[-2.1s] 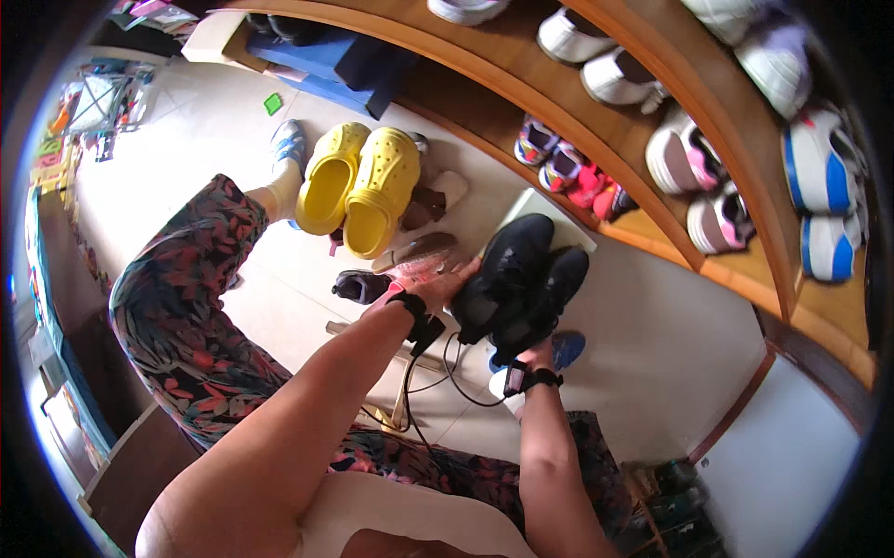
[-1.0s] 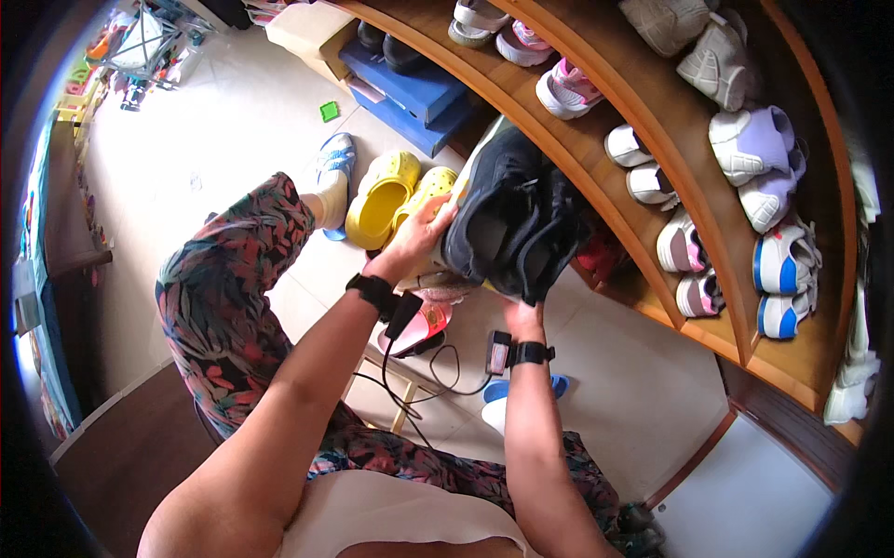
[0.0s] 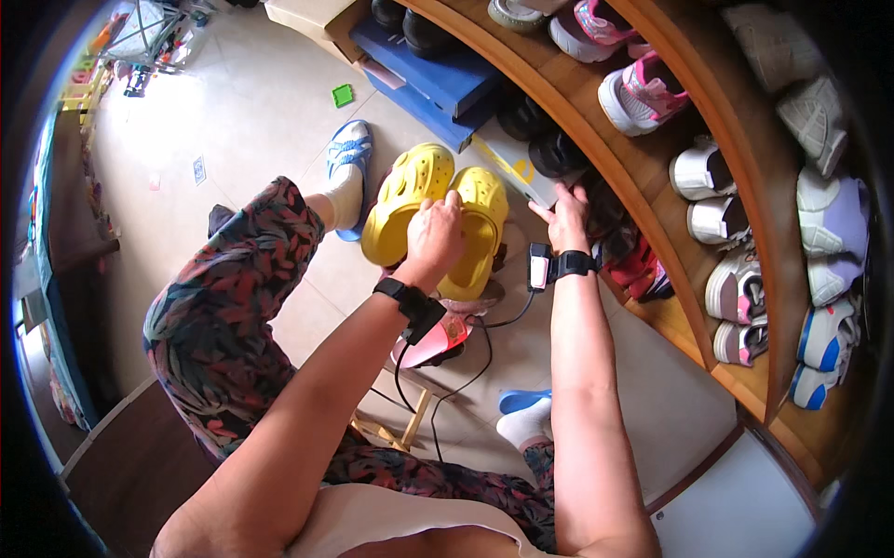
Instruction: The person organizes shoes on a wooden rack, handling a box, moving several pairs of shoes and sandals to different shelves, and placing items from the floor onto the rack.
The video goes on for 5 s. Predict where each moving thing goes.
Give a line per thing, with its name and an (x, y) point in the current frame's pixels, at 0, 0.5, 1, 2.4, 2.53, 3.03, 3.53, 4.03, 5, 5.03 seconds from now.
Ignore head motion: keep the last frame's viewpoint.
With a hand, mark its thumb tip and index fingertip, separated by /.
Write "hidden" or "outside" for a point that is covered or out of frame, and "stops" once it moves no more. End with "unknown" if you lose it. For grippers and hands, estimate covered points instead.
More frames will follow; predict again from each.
pair of yellow clogs: (436, 220) (438, 205) (436, 210) (543, 301) (547, 298) (611, 432) (528, 338) (570, 410) stops
pair of white and lavender sneakers: (834, 234) (834, 234) (834, 234) (834, 234) (834, 234) (834, 234) (834, 234) (834, 234) (707, 418) (707, 418)
left hand: (452, 222)/(452, 201) (401, 222)/(400, 219) (452, 234)/(431, 221) (543, 324)/(529, 304) (545, 325)/(521, 302) (556, 435)/(536, 389) (520, 338)/(505, 313) (722, 415)/(758, 411) (646, 529)/(662, 525) (649, 530)/(670, 525)
right hand: (557, 180)/(561, 171) (596, 274)/(597, 251) (598, 399)/(588, 370) (667, 441)/(666, 421) (646, 429)/(645, 406) (584, 480)/(590, 394) (644, 398)/(675, 349) (691, 449)/(703, 399) (712, 499)/(706, 466) (714, 496)/(707, 468)

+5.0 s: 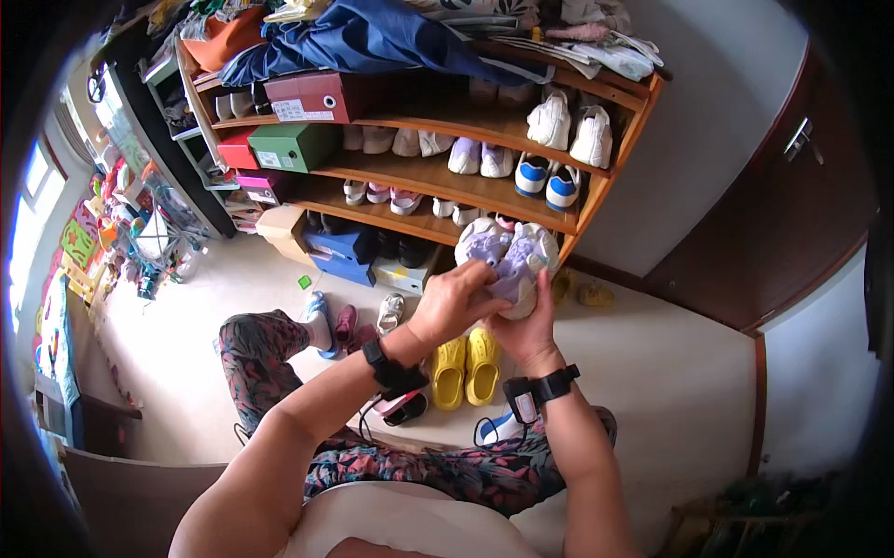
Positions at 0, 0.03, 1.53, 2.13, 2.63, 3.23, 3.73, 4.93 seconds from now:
pair of white and lavender sneakers: (507, 258) (508, 259) (461, 353) (468, 356) (469, 357) (454, 362) (456, 351) (449, 302)
pair of brown, pink and white sneakers: (523, 236) (523, 236) (523, 236) (533, 246) (517, 249) (409, 125) (432, 89) (433, 107)
left hand: (499, 299)/(486, 278) (503, 298)/(491, 274) (463, 344)/(458, 328) (520, 238)/(524, 234) (519, 272)/(510, 262) (395, 166)/(374, 156) (453, 72)/(442, 57) (434, 117)/(441, 83)
right hand: (545, 267)/(502, 257) (547, 266)/(503, 256) (454, 368)/(448, 346) (452, 376)/(457, 367) (452, 371)/(460, 362) (450, 368)/(456, 357) (450, 364)/(455, 355) (458, 306)/(460, 302)

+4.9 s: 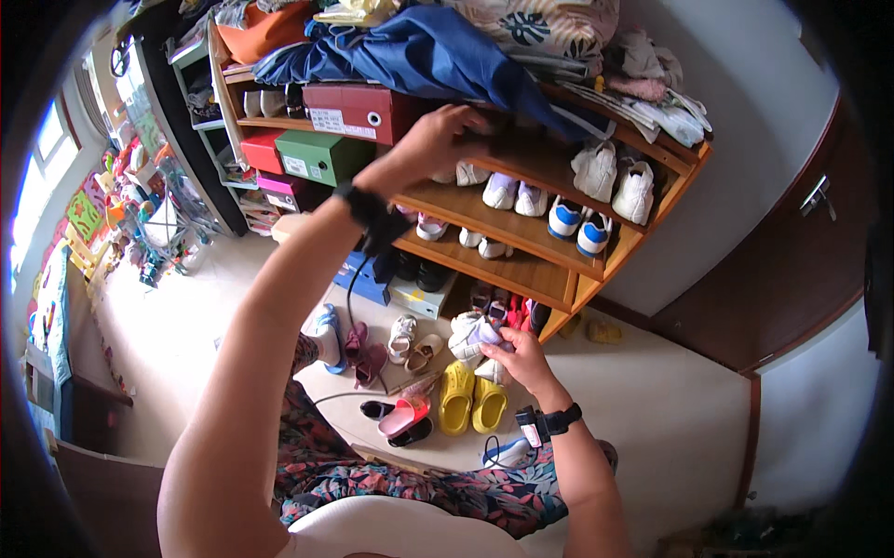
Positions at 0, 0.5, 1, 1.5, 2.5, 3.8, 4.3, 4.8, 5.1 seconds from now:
pair of white and lavender sneakers: (479, 343) (484, 322) (493, 320) (519, 326) (518, 164) (535, 156) stops
pair of brown, pink and white sneakers: (472, 135) (470, 115) (470, 115) (470, 115) (470, 115) (470, 115) hidden hidden hidden
left hand: (479, 150)/(489, 116) (505, 72)/(523, 36) (567, 201)/(580, 162) (587, 195)/(596, 160) (485, 183)/(483, 159) (524, 165)/(520, 130) (464, 261)/(461, 236) (593, 244)/(588, 216) (587, 231)/(578, 218)
right hand: (482, 343)/(483, 338) (488, 317)/(485, 313) (498, 318)/(500, 314) (520, 326)/(525, 322) (550, 184)/(549, 178) (537, 168)/(568, 136) (602, 265)/(621, 255) (589, 297)/(599, 289) (603, 303)/(615, 293)

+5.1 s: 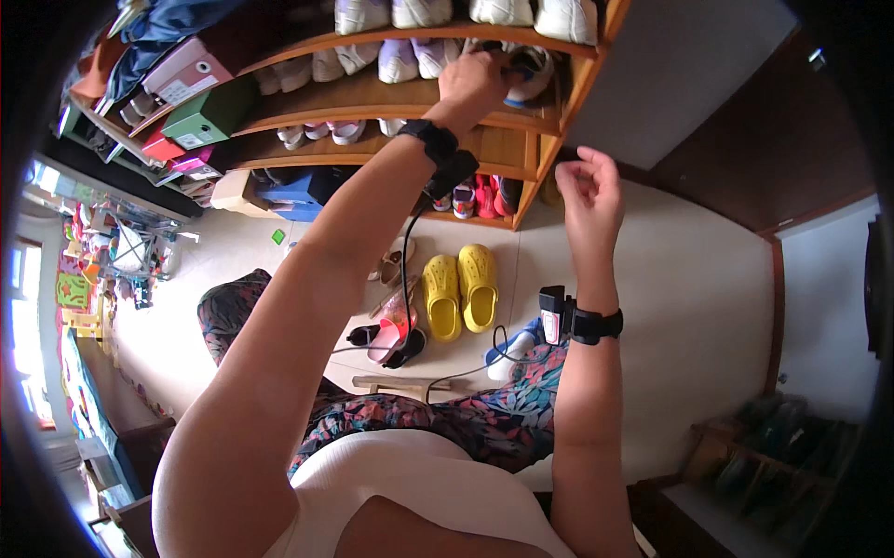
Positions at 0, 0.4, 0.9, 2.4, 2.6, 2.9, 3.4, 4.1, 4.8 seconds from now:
pair of blue and white sneakers: (510, 70) (517, 64) (496, 53) stops
pair of small white shoes with dark heel strips: (393, 127) (393, 127) (393, 127) (485, 134) stops
pair of pink and white sneakers: (334, 131) (334, 131) (334, 131) (334, 131) (334, 131) (334, 131) (344, 130) (397, 165) (419, 135)
left hand: (523, 75)/(508, 62) (519, 67)/(508, 43) (408, 170)/(398, 148) (502, 140)/(500, 138) (503, 133)/(502, 133) (448, 155)/(438, 139) (345, 123)/(335, 108) (405, 187)/(404, 177) (422, 136)/(419, 120)
right hand: (560, 164)/(577, 148) (563, 167)/(580, 154) (555, 181)/(557, 169) (539, 173)/(541, 168) (533, 172)/(535, 165) (536, 170)/(535, 161) (472, 180)/(472, 174) (427, 194)/(435, 189) (434, 150)/(446, 133)

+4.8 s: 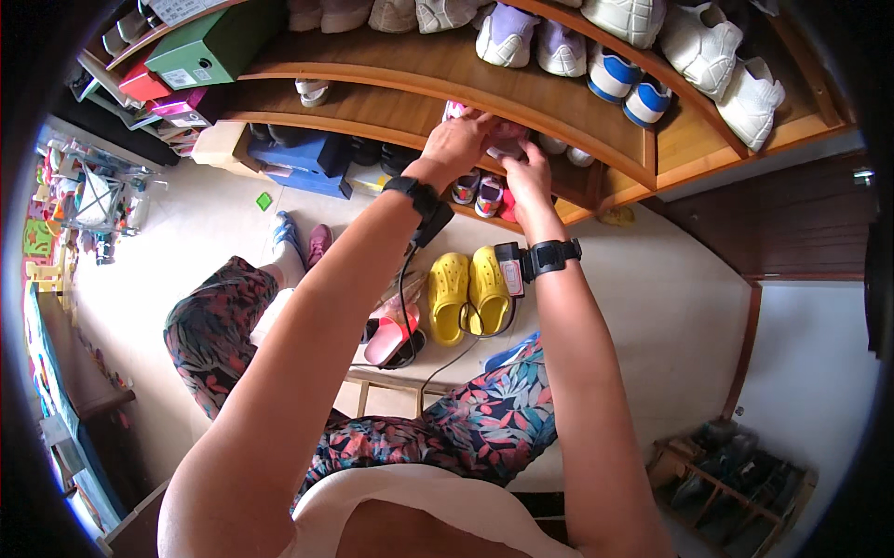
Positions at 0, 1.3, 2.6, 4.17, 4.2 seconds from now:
pair of pink and white sneakers: (487, 131) (475, 113) stops
white strappy sandal: (311, 92) (361, 95) (388, 129) (404, 121) (407, 119)
white strappy sandal: (378, 234) (378, 234) (378, 236) (302, 108) (307, 103)
left hand: (496, 136)/(496, 116) (366, 101)/(358, 97) (387, 260)/(387, 260) (334, 148)/(328, 122) (334, 146)/(331, 123)
right hand: (501, 153)/(513, 136) (472, 177)/(484, 152) (467, 195)/(466, 179) (398, 143)/(408, 115) (399, 142)/(407, 113)

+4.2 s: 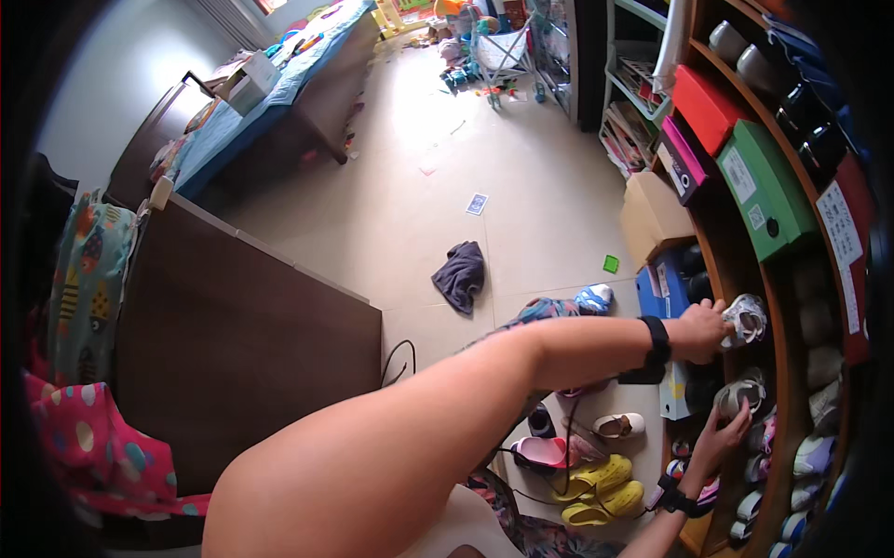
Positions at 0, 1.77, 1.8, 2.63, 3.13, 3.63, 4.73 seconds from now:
white strappy sandal: (742, 396) (736, 378) (739, 380) (744, 382) (754, 384) (759, 384) (751, 374)
white strappy sandal: (743, 321) (728, 309) (732, 313) (740, 344) (749, 345) (757, 351) (750, 343)
left hand: (708, 348)/(722, 331) (703, 343)/(707, 325) (705, 341)/(707, 318) (719, 345)/(716, 331) (731, 351)/(731, 337) (731, 365)/(741, 355) (737, 384)/(762, 368)
right hand: (723, 401)/(745, 393) (719, 390)/(742, 380) (718, 391)/(744, 380) (723, 388)/(737, 387) (740, 390)/(755, 387) (742, 395)/(767, 379) (722, 524)/(713, 529)

